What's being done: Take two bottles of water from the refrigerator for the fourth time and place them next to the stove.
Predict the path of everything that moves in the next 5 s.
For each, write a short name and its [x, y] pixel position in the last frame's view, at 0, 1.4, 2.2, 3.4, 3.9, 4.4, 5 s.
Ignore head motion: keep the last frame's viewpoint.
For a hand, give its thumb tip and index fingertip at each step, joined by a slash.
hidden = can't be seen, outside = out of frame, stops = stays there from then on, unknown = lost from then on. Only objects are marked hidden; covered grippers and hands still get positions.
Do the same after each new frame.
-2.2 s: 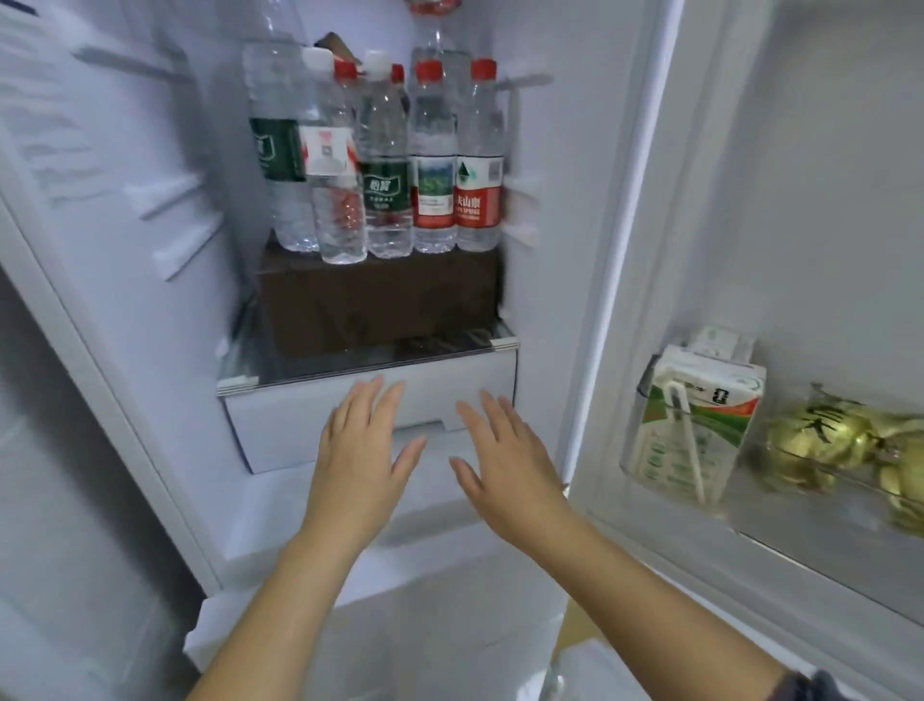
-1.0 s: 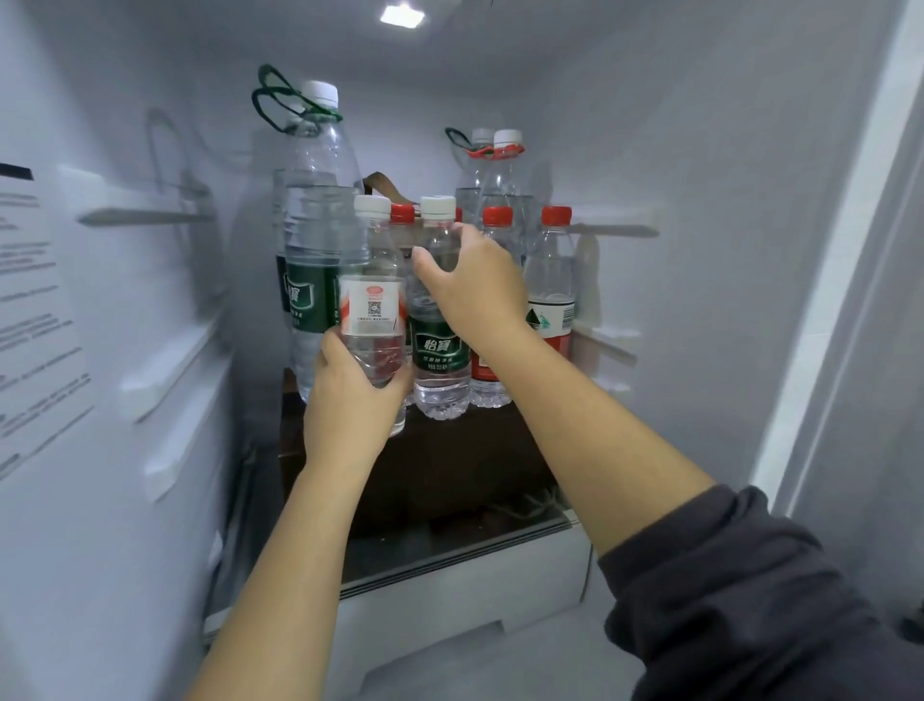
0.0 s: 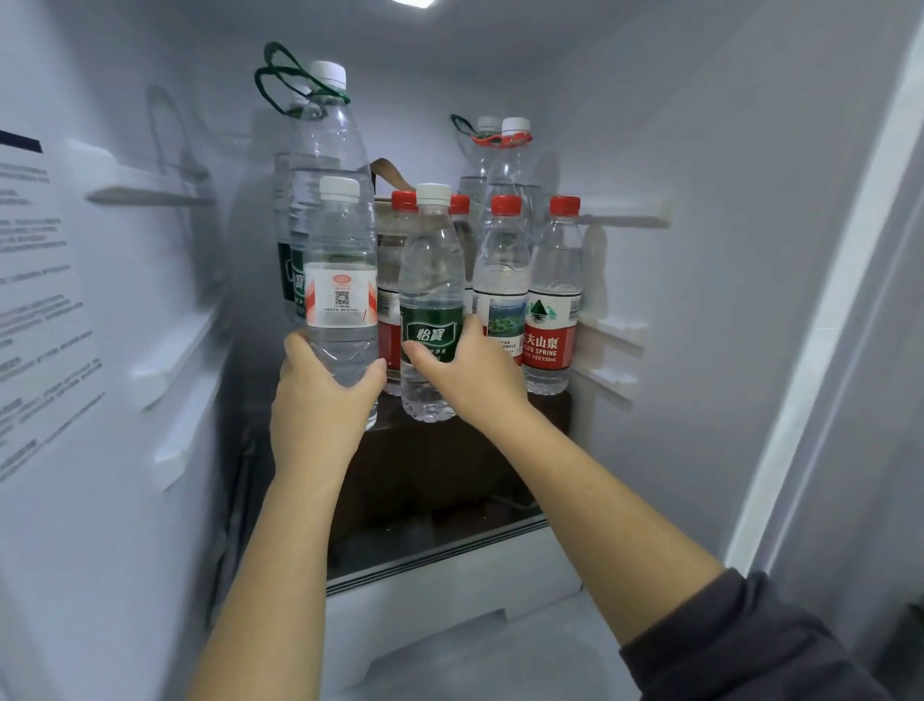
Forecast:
white-capped water bottle with red and white label: [342, 304] [717, 554] hidden hidden hidden hidden hidden
white-capped water bottle with dark green label: [432, 305] outside hidden hidden hidden hidden hidden
left hand: [382, 357]/[318, 338] [708, 636]/[623, 561] unknown
right hand: [406, 339]/[449, 331] outside/[829, 605] unknown

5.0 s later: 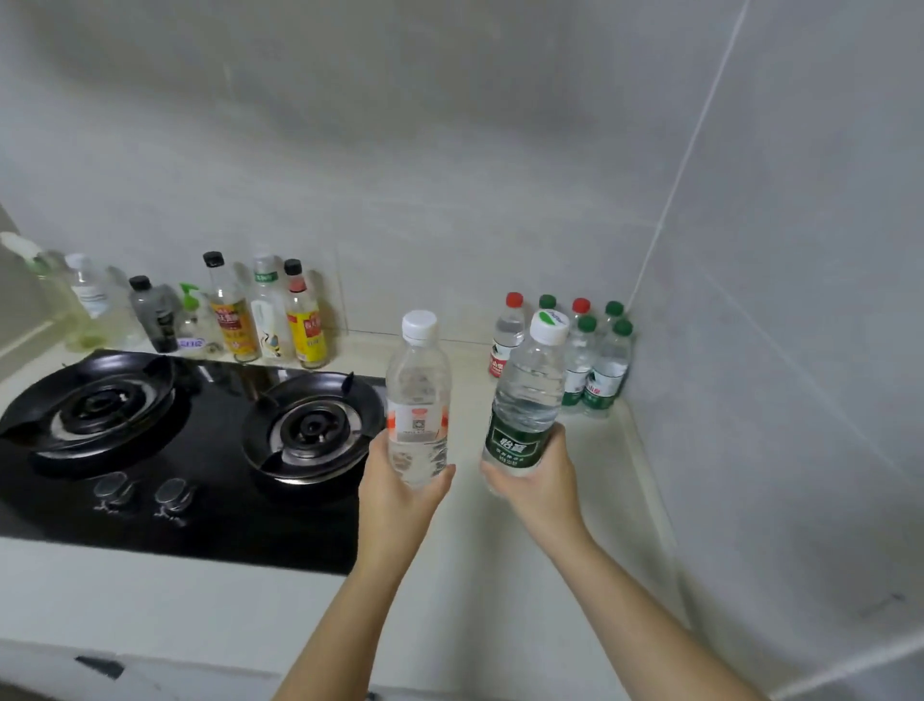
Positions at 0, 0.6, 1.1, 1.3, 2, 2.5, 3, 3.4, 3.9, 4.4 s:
white-capped water bottle with red and white label: [419, 405] [484, 432] [486, 443] [491, 424] [500, 387] [507, 366] stops
white-capped water bottle with dark green label: [527, 399] [554, 447] [546, 436] [542, 423] [539, 386] [543, 369] stops
left hand: [452, 469]/[413, 435] [501, 477]/[473, 446] [501, 485]/[482, 448] [503, 466]/[483, 436] [505, 424]/[488, 403] [506, 404]/[492, 387] [508, 402]/[491, 387] [515, 408]/[496, 379] [514, 399]/[501, 365] [503, 426]/[480, 383]
right hand: [480, 465]/[522, 427] [521, 482]/[548, 461] [515, 474]/[540, 455] [514, 458]/[535, 439] [515, 427]/[539, 416] [524, 404]/[551, 407] [528, 398]/[549, 410] [533, 399]/[551, 413] [549, 401]/[565, 411] [540, 432]/[549, 420]

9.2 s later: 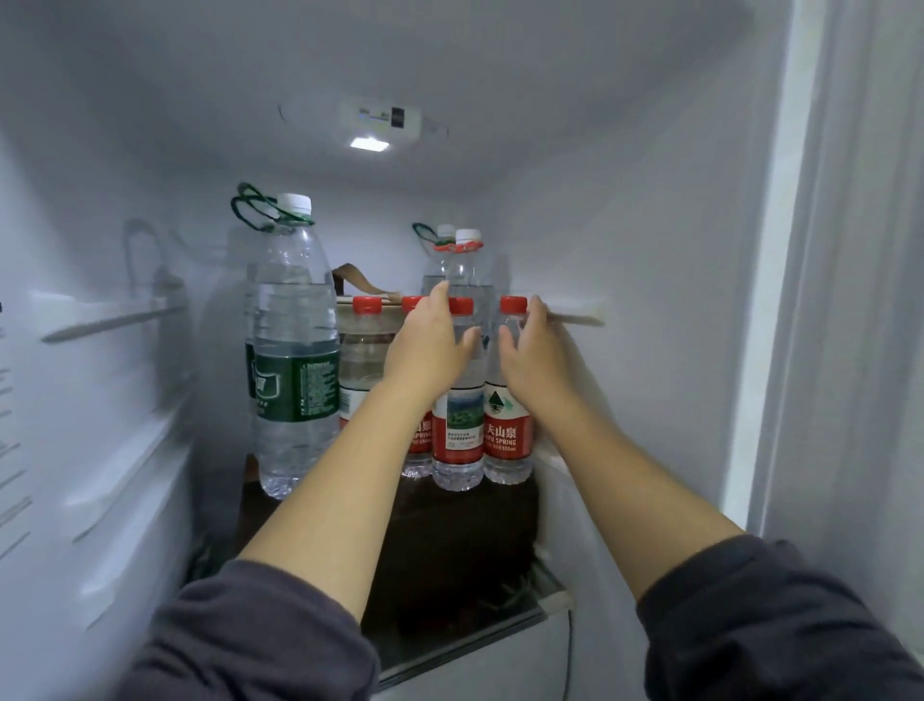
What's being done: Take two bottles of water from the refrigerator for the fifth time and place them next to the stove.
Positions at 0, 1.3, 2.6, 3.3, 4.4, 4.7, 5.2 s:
red-capped water bottle with landscape label: [459, 396] [356, 407] outside outside outside hidden hidden
red-capped water bottle with red and white label: [508, 393] [469, 399] outside outside outside hidden hidden
left hand: [478, 327]/[447, 279] [391, 442]/[336, 415] outside outside outside unknown
right hand: [504, 325]/[526, 299] [437, 451]/[478, 407] outside outside outside unknown

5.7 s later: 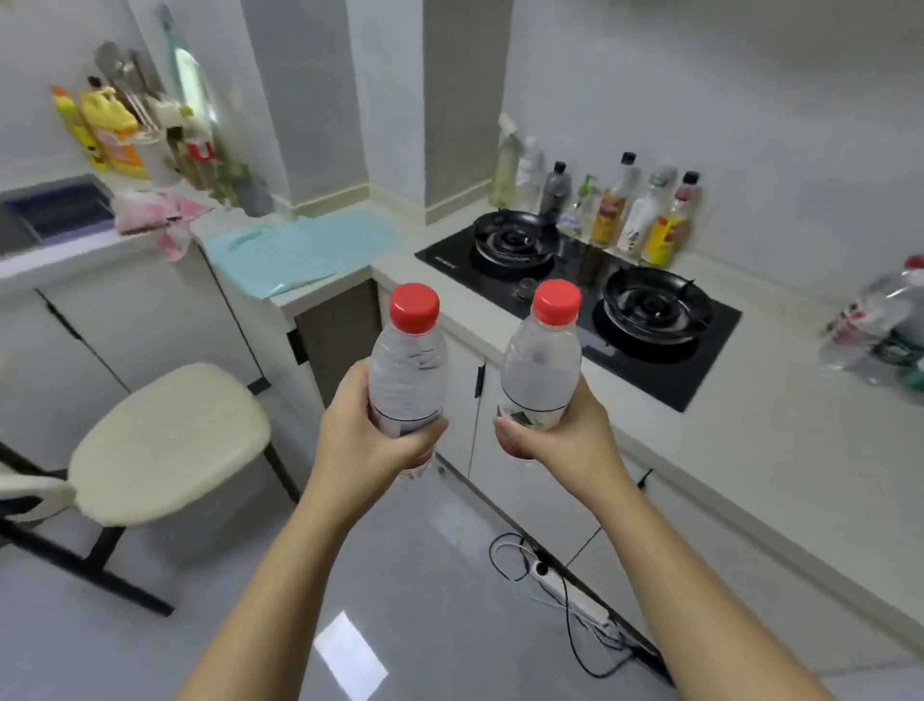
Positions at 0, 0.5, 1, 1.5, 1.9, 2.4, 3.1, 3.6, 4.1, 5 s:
red-capped water bottle with landscape label: [407, 377] [678, 362] [770, 367] [778, 353] [779, 355] [769, 361] [886, 383] [910, 388] outside outside
red-capped water bottle with red and white label: [539, 371] [780, 373] [855, 386] [839, 375] [847, 374] [840, 379] outside outside outside outside
left hand: [448, 424]/[413, 367] [703, 408]/[687, 358] [793, 397]/[776, 355] [789, 373]/[788, 349] [795, 377]/[792, 348] [786, 386]/[769, 371] [889, 409]/[874, 384] [900, 412]/[877, 390] [910, 410]/[885, 390] outside
right hand: [504, 423]/[531, 389] [735, 404]/[768, 372] [808, 405]/[855, 385] [800, 388]/[831, 380] [811, 384]/[835, 379] [806, 391]/[826, 400] outside outside outside outside

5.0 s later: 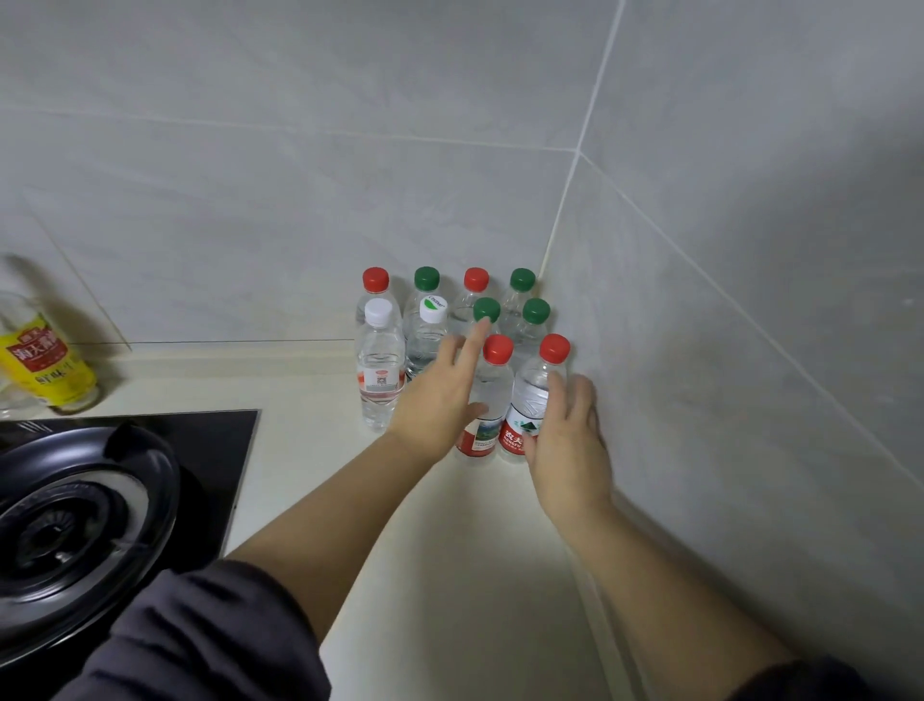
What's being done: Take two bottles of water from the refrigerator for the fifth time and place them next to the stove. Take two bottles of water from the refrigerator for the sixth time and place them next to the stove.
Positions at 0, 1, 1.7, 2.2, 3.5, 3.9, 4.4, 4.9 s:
left hand: [483, 405]/[482, 317] [474, 407]/[511, 332] [473, 405]/[505, 327] [447, 467]/[442, 420] [472, 447]/[453, 434] [437, 482]/[419, 434] [204, 656]/[146, 538] unknown
right hand: [527, 453]/[555, 386] [585, 434]/[561, 390] [577, 436]/[556, 387] [593, 457]/[559, 423] [556, 453]/[537, 430] [544, 467]/[508, 432] [336, 583]/[320, 490] outside

